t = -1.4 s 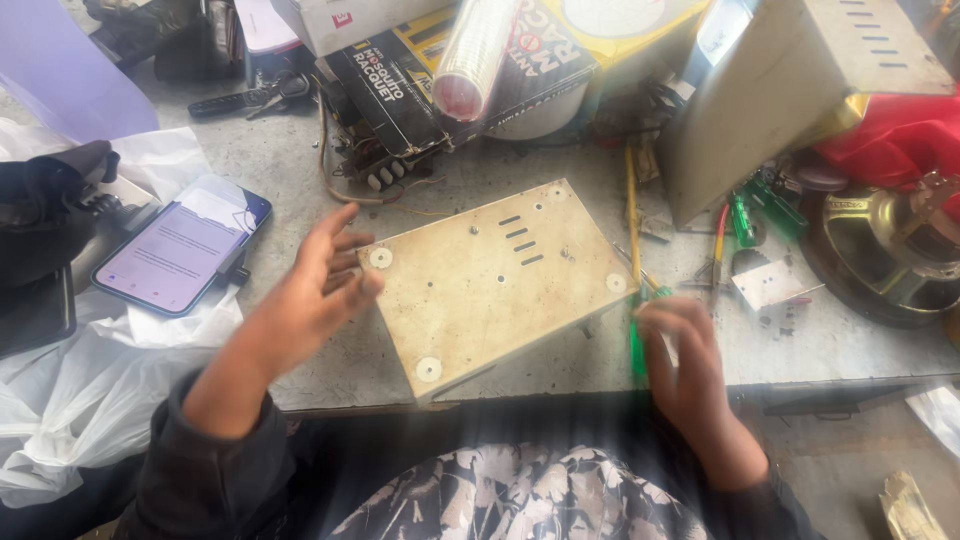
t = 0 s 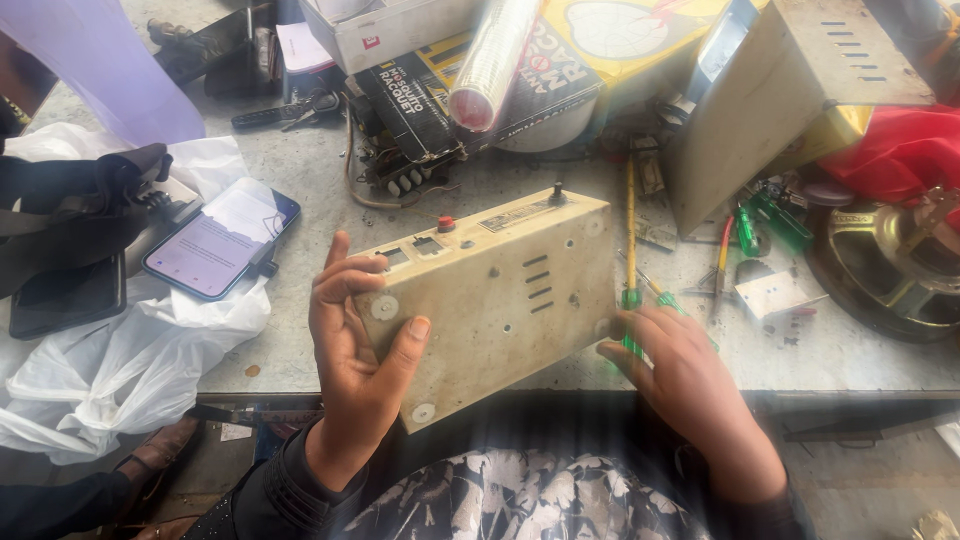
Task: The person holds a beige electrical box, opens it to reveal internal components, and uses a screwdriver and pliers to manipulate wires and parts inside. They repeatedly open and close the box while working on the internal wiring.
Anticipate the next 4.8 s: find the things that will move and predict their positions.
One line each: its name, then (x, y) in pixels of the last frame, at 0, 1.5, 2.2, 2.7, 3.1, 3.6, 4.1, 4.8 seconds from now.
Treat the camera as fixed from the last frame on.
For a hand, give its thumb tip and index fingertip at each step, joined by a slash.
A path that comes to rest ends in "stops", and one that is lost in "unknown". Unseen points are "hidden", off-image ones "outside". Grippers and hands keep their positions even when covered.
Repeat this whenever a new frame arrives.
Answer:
beige metal electrical box: (487, 300) (490, 321) (537, 366) (553, 364) (574, 387) (611, 393) (588, 396) (525, 341)
left hand: (418, 320)/(377, 282) (442, 383)/(343, 284) (534, 476)/(529, 462) (543, 493)/(561, 497) (563, 520)/outside (542, 524)/(584, 497) (572, 387)/(594, 319) (555, 354)/(557, 256)
right hand: (608, 348)/(620, 320) (607, 338)/(615, 318) (648, 369)/(656, 322) (637, 368)/(654, 340) (673, 367)/(685, 337) (683, 389)/(714, 343) (667, 386)/(673, 332) (655, 375)/(670, 329)

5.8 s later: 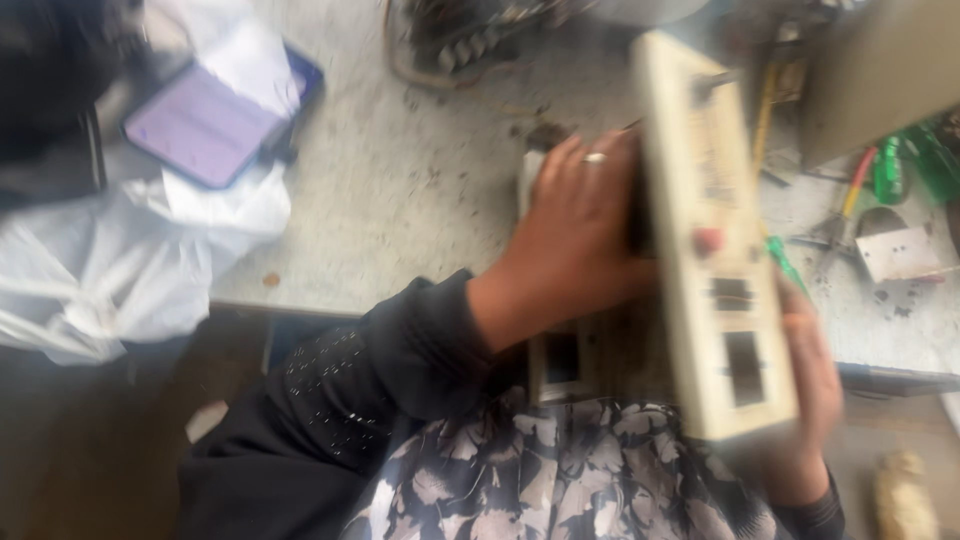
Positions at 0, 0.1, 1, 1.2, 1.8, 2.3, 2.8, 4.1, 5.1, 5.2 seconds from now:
beige metal electrical box: (675, 262) (687, 263) (696, 254) (677, 249) (642, 237) (641, 229) (637, 228) (524, 248) stops
long yellow screwdriver with green handle: (762, 143) (762, 143) (762, 143) (762, 143) (762, 143) (762, 143) (762, 143) (761, 171) (695, 364) (717, 371)
left hand: (682, 267)/(644, 120) (691, 275)/(648, 123) (662, 196)/(663, 127) (668, 216)/(656, 157) (624, 231)/(612, 204) (621, 224)/(620, 201) (586, 232)/(603, 203) (467, 208)/(525, 205) (476, 215)/(544, 215) (477, 214)/(547, 216)
right hand: (798, 321)/(758, 267) (809, 326)/(763, 274) (850, 312)/(801, 293) (835, 306)/(780, 273) (781, 278)/(720, 235) (739, 248)/(788, 201) (701, 327)/(718, 243) (749, 250)/(783, 202) (804, 472)/(777, 429) (818, 476)/(789, 431)

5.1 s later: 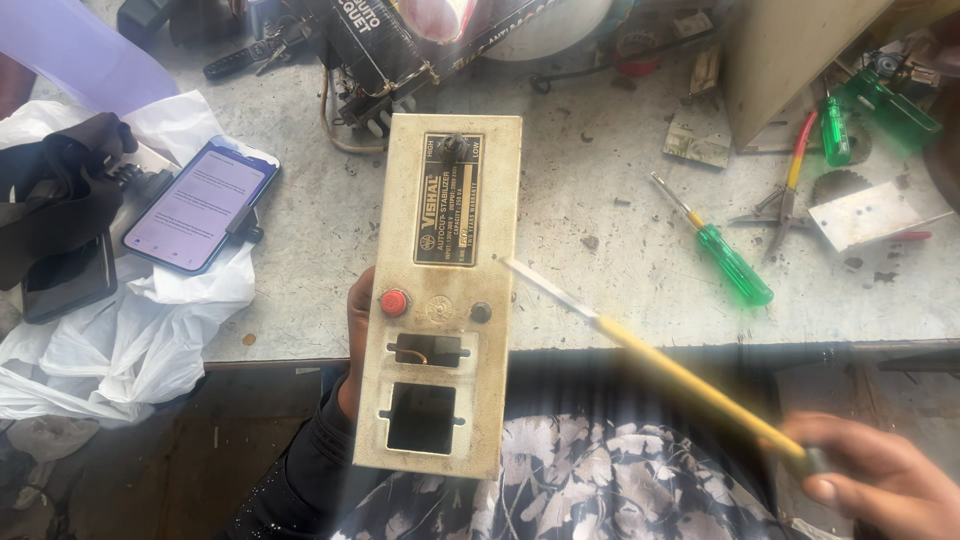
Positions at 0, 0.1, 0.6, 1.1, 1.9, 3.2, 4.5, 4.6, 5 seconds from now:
beige metal electrical box: (441, 295) (438, 294) (437, 293) (436, 293) (438, 296) (421, 296) (432, 303) (433, 302) (448, 300)
long yellow screwdriver with green handle: (690, 378) (720, 383) (702, 393) (706, 386) (721, 375) (740, 362) (688, 234) (659, 227) (628, 218)
left hand: (392, 270)/(450, 261) (390, 269)/(450, 262) (395, 276)/(439, 265) (396, 274)/(441, 267) (409, 292)/(430, 276) (389, 286)/(416, 269) (384, 285)/(422, 266) (385, 288)/(420, 268) (418, 300)/(432, 271)
right hand: (811, 488)/(784, 442) (834, 492)/(804, 443) (817, 476)/(804, 437) (826, 470)/(809, 432) (847, 456)/(827, 418) (895, 449)/(880, 381) (749, 334)/(739, 284) (712, 321)/(706, 275) (628, 322)/(627, 272)

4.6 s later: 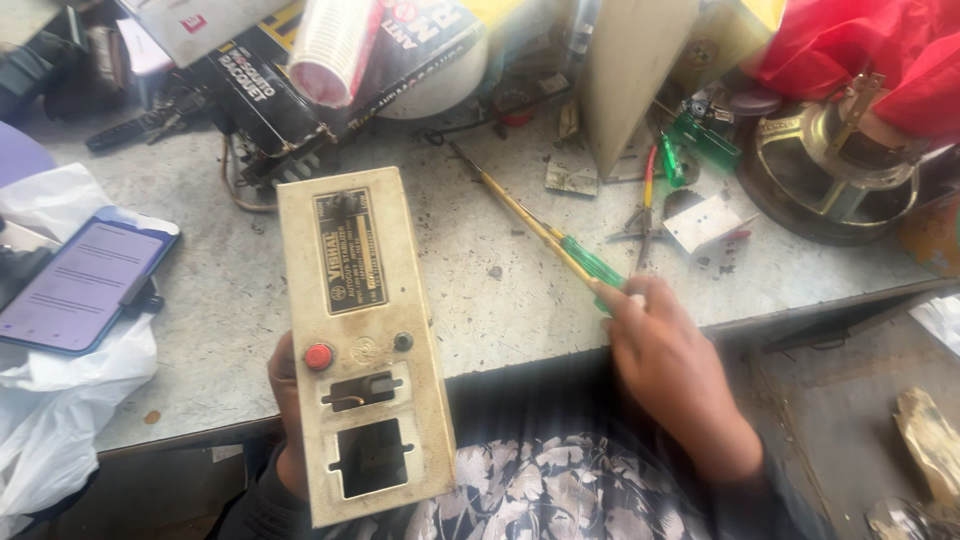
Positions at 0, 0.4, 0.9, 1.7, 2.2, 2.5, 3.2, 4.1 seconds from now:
beige metal electrical box: (363, 341) (377, 337) (383, 343) (378, 338) (371, 343) (376, 342) (411, 343) (397, 329)
long yellow screwdriver with green handle: (558, 251) (534, 242) (540, 253) stops
left hand: (312, 332)/(346, 309) (347, 340)/(359, 310) (333, 337)/(368, 315) (364, 364)/(352, 319) (320, 346)/(359, 320) (355, 354)/(358, 312) (410, 333)/(417, 318) (362, 367)/(364, 306)
right hand: (612, 327)/(601, 288) (542, 335)/(535, 290) (449, 345)/(447, 322) (458, 380)/(448, 329) (456, 397)/(438, 333) (460, 403)/(443, 333) (512, 430)/(496, 320) (562, 401)/(553, 353)

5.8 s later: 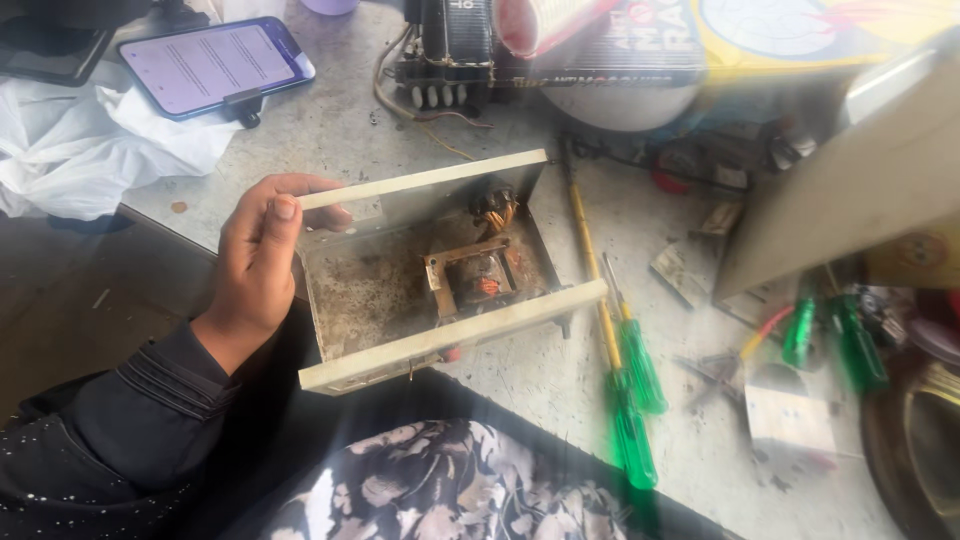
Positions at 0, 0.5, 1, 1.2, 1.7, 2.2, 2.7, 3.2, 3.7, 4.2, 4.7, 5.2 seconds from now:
beige metal electrical box: (432, 273) (419, 275) (327, 244) (385, 270) (480, 335) (506, 354) stops
large pliers with red and pink handles: hidden hidden hidden (902, 360) (783, 377) (713, 356) (636, 229) (608, 233) (602, 209) (588, 189) (577, 214) (585, 219)
left hand: (286, 203)/(327, 191) (269, 210)/(312, 187) (329, 251)/(343, 209) (326, 381)/(362, 335) outside/(422, 519) (584, 309)/(653, 206) (641, 230)/(704, 166) (625, 233)/(685, 170) (596, 214)/(647, 181) (540, 277)/(603, 197) (560, 286)/(602, 176) (553, 286)/(587, 153)

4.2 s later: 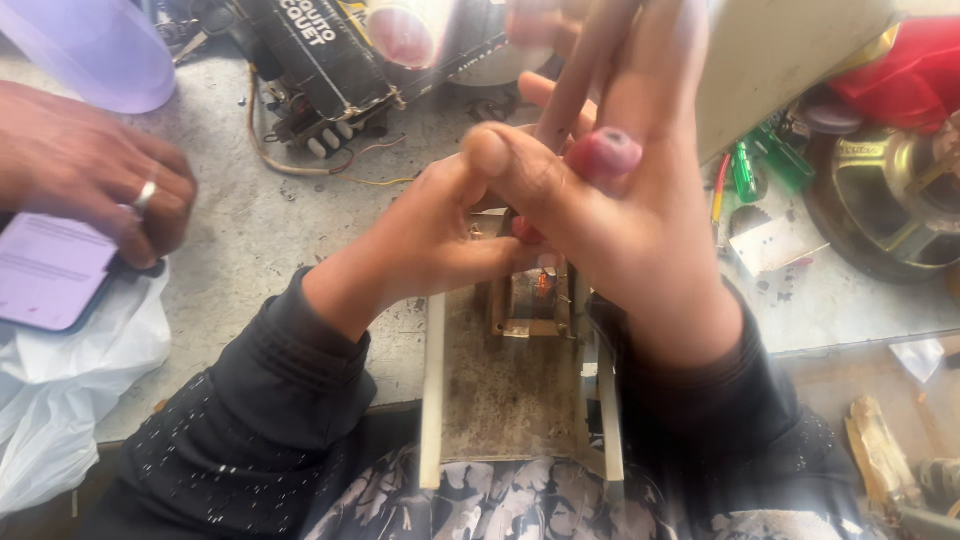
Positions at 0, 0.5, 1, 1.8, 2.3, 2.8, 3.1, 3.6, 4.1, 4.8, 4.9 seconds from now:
large pliers with red and pink handles: (570, 165) (571, 194) (572, 193) (569, 181) (530, 223) (581, 158) (549, 170) (550, 121) (566, 139) (538, 169) (541, 141)
left hand: (548, 264)/(567, 160) (579, 265)/(564, 142) (580, 271)/(540, 126) (601, 237)/(602, 204) (575, 270)/(596, 200) (595, 264)/(566, 183) (593, 260)/(544, 187) (570, 206)/(554, 149) (576, 241)/(536, 202) (573, 276)/(565, 180) (579, 269)/(546, 163)
right hand: (506, 147)/outside (614, 110)/outside (698, 159)/(659, 109) (640, 171)/(552, 129) (741, 156)/(661, 238) (554, 61)/(517, 69) (547, 75)/(527, 61) outside/(529, 69) outside/(587, 77) (645, 49)/(592, 73) (563, 52)/(566, 9)

